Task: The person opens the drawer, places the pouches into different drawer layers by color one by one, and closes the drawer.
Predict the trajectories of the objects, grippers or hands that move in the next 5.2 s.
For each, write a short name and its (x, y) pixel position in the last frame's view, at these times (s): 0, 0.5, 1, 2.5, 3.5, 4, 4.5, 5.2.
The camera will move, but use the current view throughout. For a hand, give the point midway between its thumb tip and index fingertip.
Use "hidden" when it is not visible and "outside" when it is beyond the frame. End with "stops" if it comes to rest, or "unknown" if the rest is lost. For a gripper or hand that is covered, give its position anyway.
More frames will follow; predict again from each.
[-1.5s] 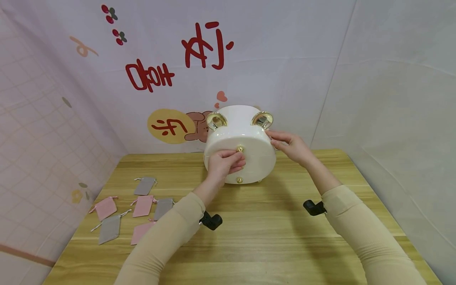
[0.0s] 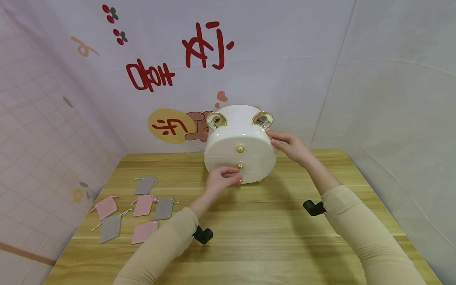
white rectangular drawer with gold knob: (244, 165) (244, 165) (244, 165) (243, 165) (243, 167) (242, 170) (243, 176) (244, 184)
left hand: (241, 176) (241, 175) (240, 171) (241, 168) (244, 171) (244, 178) (246, 189) (246, 205)

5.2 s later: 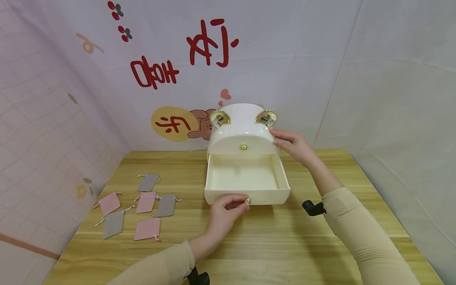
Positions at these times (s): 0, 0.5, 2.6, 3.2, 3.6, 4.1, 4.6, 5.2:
left hand: (249, 204) (249, 209) (163, 207) (157, 219) (158, 222) (157, 224) stops

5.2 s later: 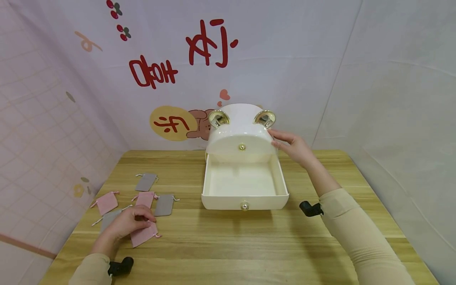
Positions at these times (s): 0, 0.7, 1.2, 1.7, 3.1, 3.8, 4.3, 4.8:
pink drawstring pouch: (144, 234) (155, 223) (168, 206) (180, 185) (250, 171) (256, 185) stops
left hand: (151, 224) (154, 212) (165, 196) (170, 175) (243, 160) (237, 158) (213, 154) (181, 158)

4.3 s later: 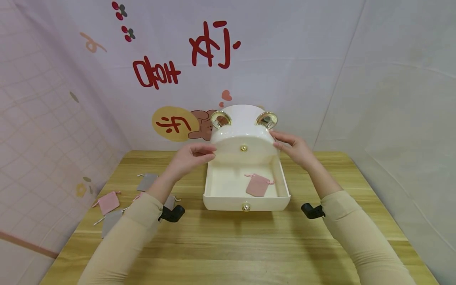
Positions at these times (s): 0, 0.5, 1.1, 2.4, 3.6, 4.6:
left hand: (215, 154) (183, 158) (165, 166) (147, 191) (145, 197) (142, 197)

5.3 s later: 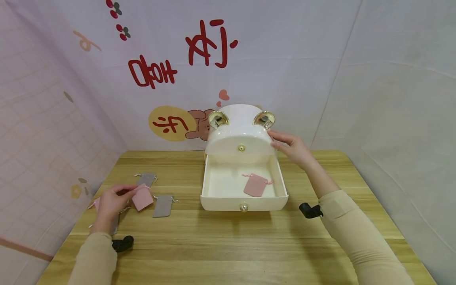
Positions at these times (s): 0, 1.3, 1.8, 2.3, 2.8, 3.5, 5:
pink drawstring pouch: (142, 198) (185, 172) (211, 172) (229, 174) (232, 187) stops
left hand: (135, 190) (179, 162) (207, 158) (228, 160) (236, 161) (227, 164) (139, 162)

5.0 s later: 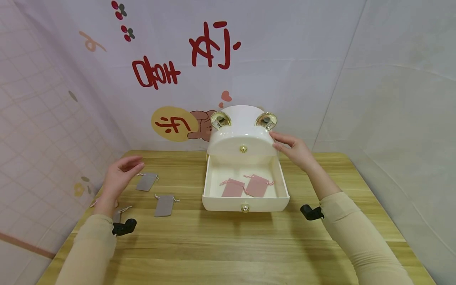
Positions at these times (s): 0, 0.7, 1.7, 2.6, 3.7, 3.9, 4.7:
pink drawstring pouch: (108, 203) (108, 203) (108, 203) (108, 202) (104, 202) (106, 198) (123, 184)
left hand: (142, 162) (119, 173) (107, 191) (103, 201) (97, 200) (98, 195) (119, 178)

